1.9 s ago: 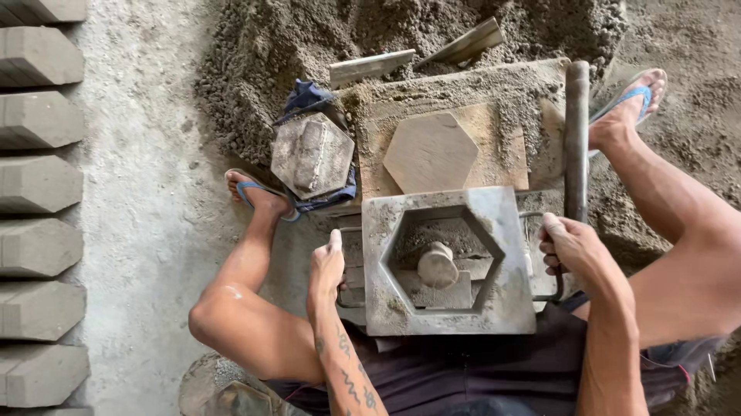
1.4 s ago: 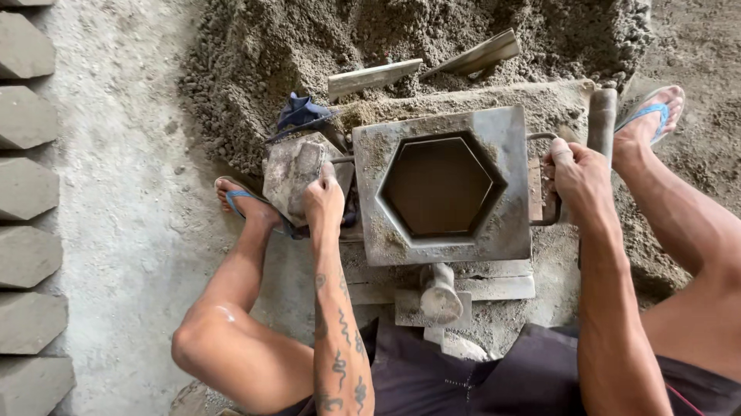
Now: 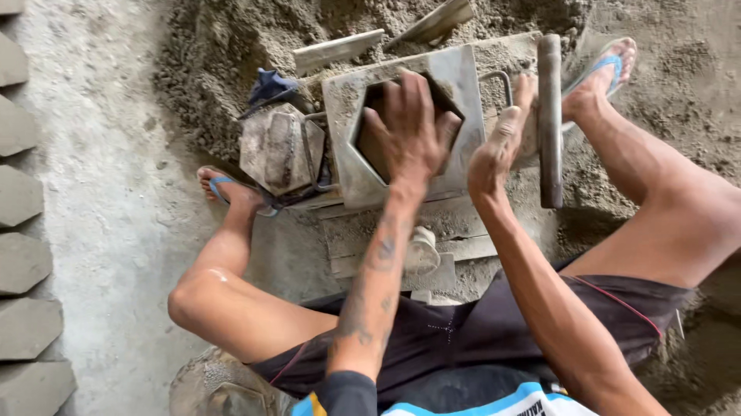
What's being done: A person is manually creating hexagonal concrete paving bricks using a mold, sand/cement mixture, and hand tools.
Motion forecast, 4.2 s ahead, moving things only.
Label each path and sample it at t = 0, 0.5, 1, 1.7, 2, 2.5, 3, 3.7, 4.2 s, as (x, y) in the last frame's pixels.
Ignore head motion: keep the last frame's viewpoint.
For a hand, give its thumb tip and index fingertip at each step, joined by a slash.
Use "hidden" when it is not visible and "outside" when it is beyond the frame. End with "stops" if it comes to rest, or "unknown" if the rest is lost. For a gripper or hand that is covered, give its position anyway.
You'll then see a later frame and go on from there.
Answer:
light flat metal scraper: (338, 51) (338, 51) (338, 51) (338, 51) (338, 51) (338, 51) (338, 51) (339, 52) outside
darker flat metal scraper: (433, 23) (433, 23) (433, 23) (433, 23) (433, 23) (433, 23) (433, 23) (433, 23) outside
left hand: (457, 116)/(421, 76) (381, 101)/(385, 60) (353, 102)/(331, 68) (396, 168)/(391, 126) (353, 155)/(332, 116) (439, 186)/(427, 123) (507, 207)/(503, 153) (375, 14)/(362, 30) outside
right hand: (517, 113)/(530, 77) (437, 99)/(422, 64) (390, 147)/(367, 118) (418, 92)/(424, 47) (418, 119)/(387, 104) (510, 122)/(454, 120) (503, 132)/(443, 132) outside outside

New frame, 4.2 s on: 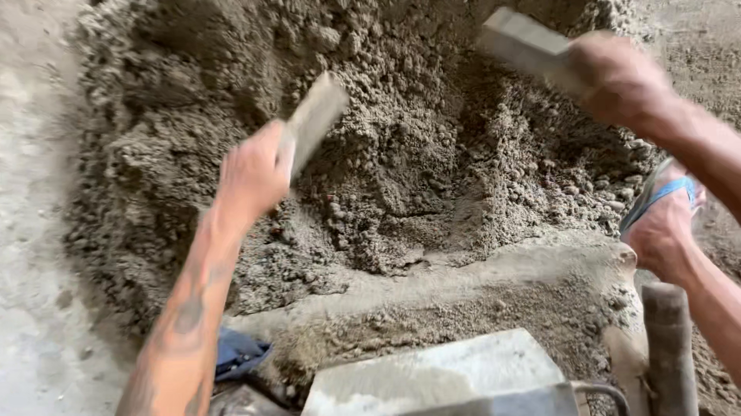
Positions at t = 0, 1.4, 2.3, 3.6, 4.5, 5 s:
light flat metal scraper: (308, 127) (350, 180) outside outside outside outside
darker flat metal scraper: (542, 53) (474, 163) outside (544, 234) (402, 311) (506, 380)
left hand: (284, 140)/(284, 159) (369, 217)/(358, 198) outside outside outside outside
right hand: (579, 91)/(580, 70) (491, 203)/(486, 196) outside (571, 238)/(569, 244) (451, 327)/(437, 317) outside

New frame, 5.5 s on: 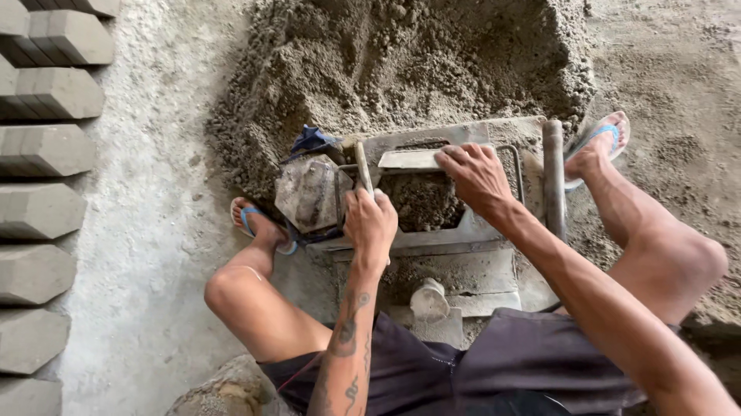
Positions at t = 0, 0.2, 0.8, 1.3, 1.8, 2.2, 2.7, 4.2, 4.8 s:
light flat metal scraper: (367, 185) (381, 179) (407, 168) (373, 172) (369, 183) (369, 189) (370, 166) (405, 165) (366, 181)
darker flat metal scraper: (423, 161) (473, 166) (440, 198) (426, 162) (477, 95) (450, 120) (467, 95) (454, 205) (421, 146)
left hand: (377, 195)/(365, 191) (393, 181)/(381, 174) (411, 166)/(426, 163) (387, 192)/(381, 184) (375, 207)/(371, 206) (371, 210)/(366, 201) (382, 192)/(375, 178) (414, 180)/(418, 167) (376, 201)/(372, 194)
right hand: (456, 167)/(438, 155) (476, 192)/(480, 183) (465, 195)/(467, 193) (462, 176)/(454, 177) (478, 79)/(466, 71) (448, 111)/(438, 115) (489, 109)/(483, 99) (478, 201)/(480, 201) (444, 148)/(451, 153)

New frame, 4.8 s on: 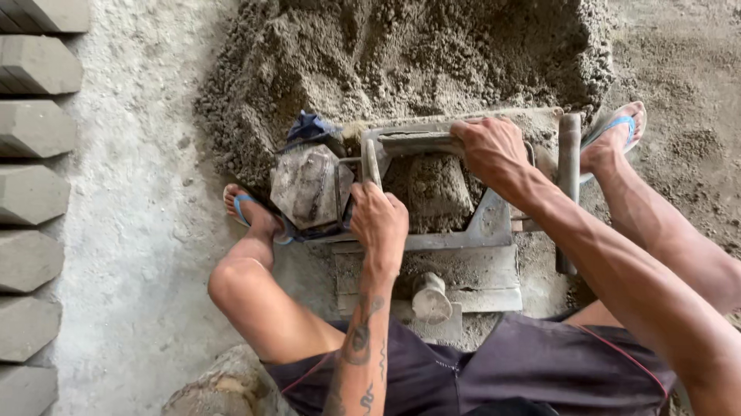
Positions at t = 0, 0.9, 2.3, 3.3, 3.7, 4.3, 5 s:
light flat metal scraper: (372, 179) (367, 97) hidden hidden (373, 103) stops
darker flat metal scraper: (431, 140) (457, 69) hidden hidden hidden (460, 92) (460, 92)
hexagonal press plate with handle: (229, 401) (229, 401) (229, 401) (259, 408) (270, 324) (454, 183) (442, 221)
left hand: (381, 199)/(377, 190) (374, 89)/(373, 92) (316, 292)/(293, 258) outside (235, 377)/(214, 371) (453, 194)/(452, 165) (446, 183)/(442, 180)
right hand: (456, 143)/(462, 149) (441, 81)/(483, 77) unknown

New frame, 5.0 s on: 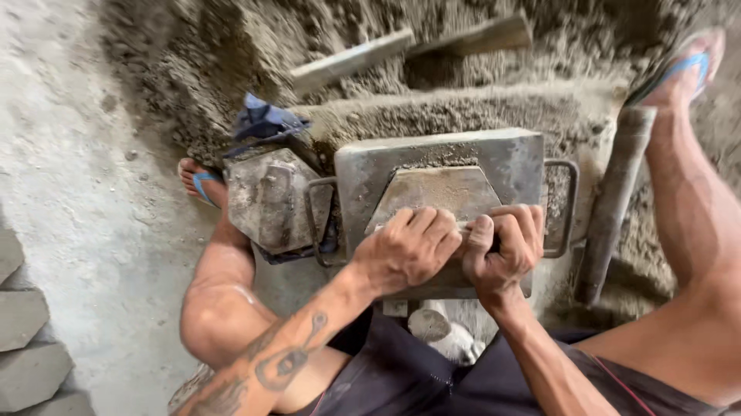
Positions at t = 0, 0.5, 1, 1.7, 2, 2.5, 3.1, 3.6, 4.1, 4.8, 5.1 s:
hexagonal press plate with handle: (440, 225) (444, 257) (429, 263) (407, 286) (411, 282) (414, 276) (418, 275) (427, 268) (438, 242) (435, 252) (440, 231)
thick metal rod: (614, 206) (614, 206) (577, 279) (459, 279) (471, 269) (446, 265) (464, 272) (441, 280) (555, 274) (538, 257) (538, 257)
left hand: (450, 242)/(445, 232) (439, 224)/(447, 215) (458, 244)/(444, 208) (407, 280)/(393, 177) (405, 277)/(394, 180) (403, 275)/(392, 185) (401, 276)/(399, 194) (400, 276)/(399, 196) (449, 244)/(446, 188) (421, 227)/(419, 197) (417, 210)/(421, 195)
right hand: (484, 218)/(479, 238) (589, 262)/(624, 253) (544, 348)/(548, 358) (467, 360)/(436, 393) (485, 364)/(455, 382) (442, 295)/(437, 325) (468, 297)/(455, 339) (444, 308)/(440, 344) (564, 294)/(528, 328) (477, 268)/(492, 226) (483, 246)/(473, 216)

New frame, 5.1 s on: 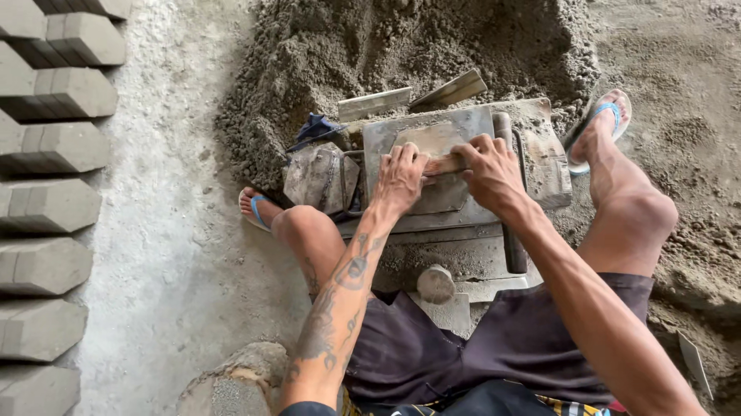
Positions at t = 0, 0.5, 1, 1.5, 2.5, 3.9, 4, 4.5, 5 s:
hexagonal press plate with handle: (435, 165) (310, 210) outside outside stops
wide thin rectangular metal sheet: (695, 364) (695, 364) (695, 364) (695, 364) (695, 364) (592, 88) (512, 116) (428, 156) (523, 183)
left hand: (422, 178)/(424, 162) (305, 232)/(286, 214) outside outside outside (433, 178)/(444, 175) (370, 185)/(383, 184) (338, 185)/(353, 184) (343, 188)/(358, 187)
right hand: (466, 176)/(456, 153) (337, 220)/(316, 192) (235, 412)/outside outside outside (612, 133)/(607, 147) (529, 123)/(519, 129) (430, 170)/(430, 175) (520, 181)/(528, 209)

